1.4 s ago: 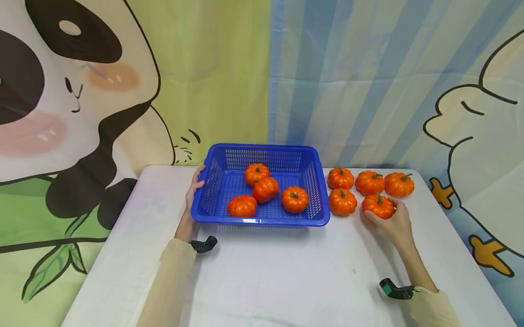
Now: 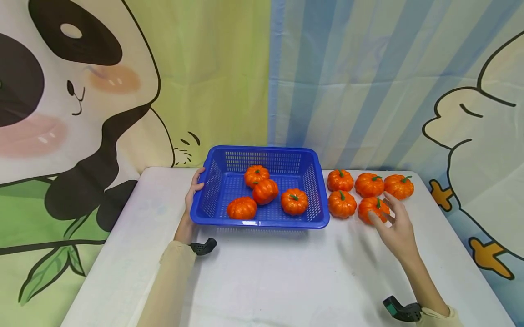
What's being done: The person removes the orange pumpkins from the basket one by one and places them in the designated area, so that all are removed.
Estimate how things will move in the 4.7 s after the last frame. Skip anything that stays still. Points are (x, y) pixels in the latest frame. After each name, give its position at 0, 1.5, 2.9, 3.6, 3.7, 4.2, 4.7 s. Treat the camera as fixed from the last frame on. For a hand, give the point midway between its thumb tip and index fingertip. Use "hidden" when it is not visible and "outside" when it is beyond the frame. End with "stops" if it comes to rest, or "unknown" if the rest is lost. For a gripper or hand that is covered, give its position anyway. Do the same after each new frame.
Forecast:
orange pumpkin: (242, 209) (242, 209) (241, 210) (290, 200) (307, 205) (356, 210) (410, 195)
right hand: (376, 203) (262, 210) (224, 211) (279, 193) (299, 198) (353, 202) (408, 187)

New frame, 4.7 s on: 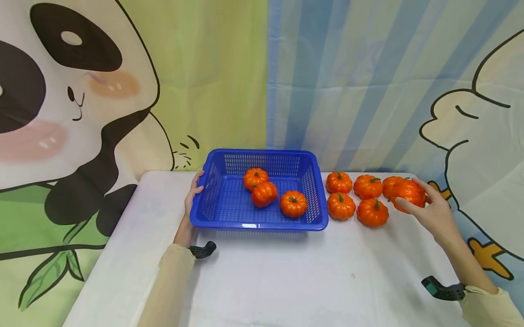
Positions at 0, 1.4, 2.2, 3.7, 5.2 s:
orange pumpkin: (408, 196) (412, 201) (411, 201) (407, 207) (402, 210)
right hand: (406, 188) (412, 192) (417, 196) (414, 207) (401, 183)

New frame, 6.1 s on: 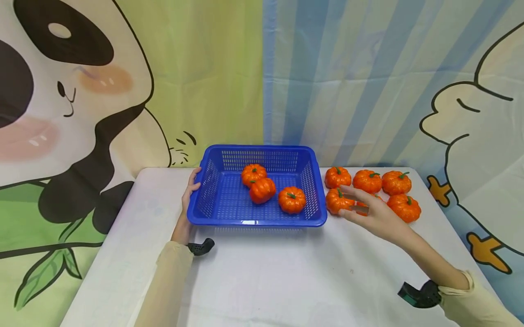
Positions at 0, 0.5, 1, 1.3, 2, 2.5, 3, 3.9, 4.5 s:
orange pumpkin: (262, 190) (262, 190) (262, 190) (262, 190) (260, 191) (260, 191) (286, 200) (341, 209) (350, 217)
right hand: (340, 201) (314, 213) (278, 199) (259, 184) (254, 189) (255, 187) (284, 194) (344, 204) (351, 215)

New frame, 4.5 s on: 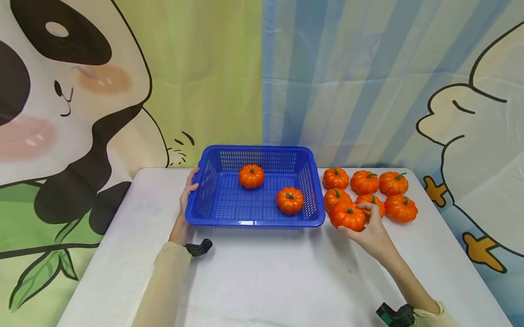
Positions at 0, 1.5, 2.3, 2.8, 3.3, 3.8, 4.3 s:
orange pumpkin: (348, 217) (338, 226) stops
right hand: (349, 215) (345, 220) (307, 217) (284, 202) (255, 176) (244, 170) (243, 172)

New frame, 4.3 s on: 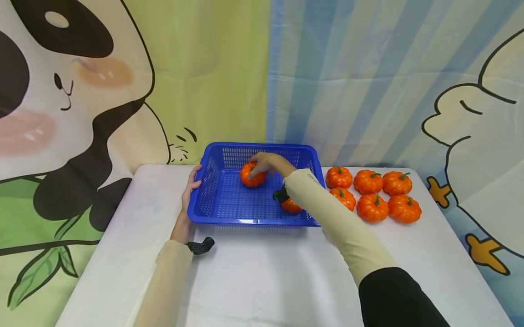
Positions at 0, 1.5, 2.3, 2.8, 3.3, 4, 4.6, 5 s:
orange pumpkin: (253, 174) (251, 165) (294, 167) (342, 184) (381, 218) (385, 231) (385, 232) (386, 236)
right hand: (246, 170) (244, 158) (286, 161) (337, 179) (376, 212) (379, 228) (381, 225) (377, 223)

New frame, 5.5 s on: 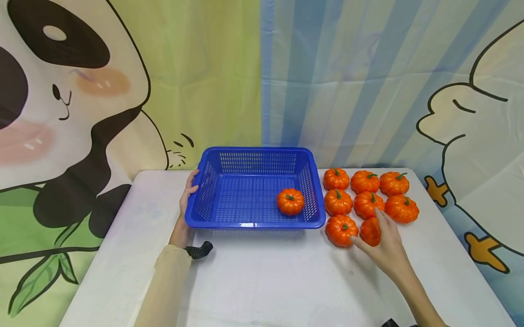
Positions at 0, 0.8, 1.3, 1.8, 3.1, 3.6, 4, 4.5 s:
orange pumpkin: (291, 202) (291, 202) (288, 202) (289, 203) (287, 193) (343, 201) (375, 204) (407, 215)
right hand: (363, 223) (314, 216) (279, 203) (275, 205) (278, 194) (336, 198) (371, 200) (410, 212)

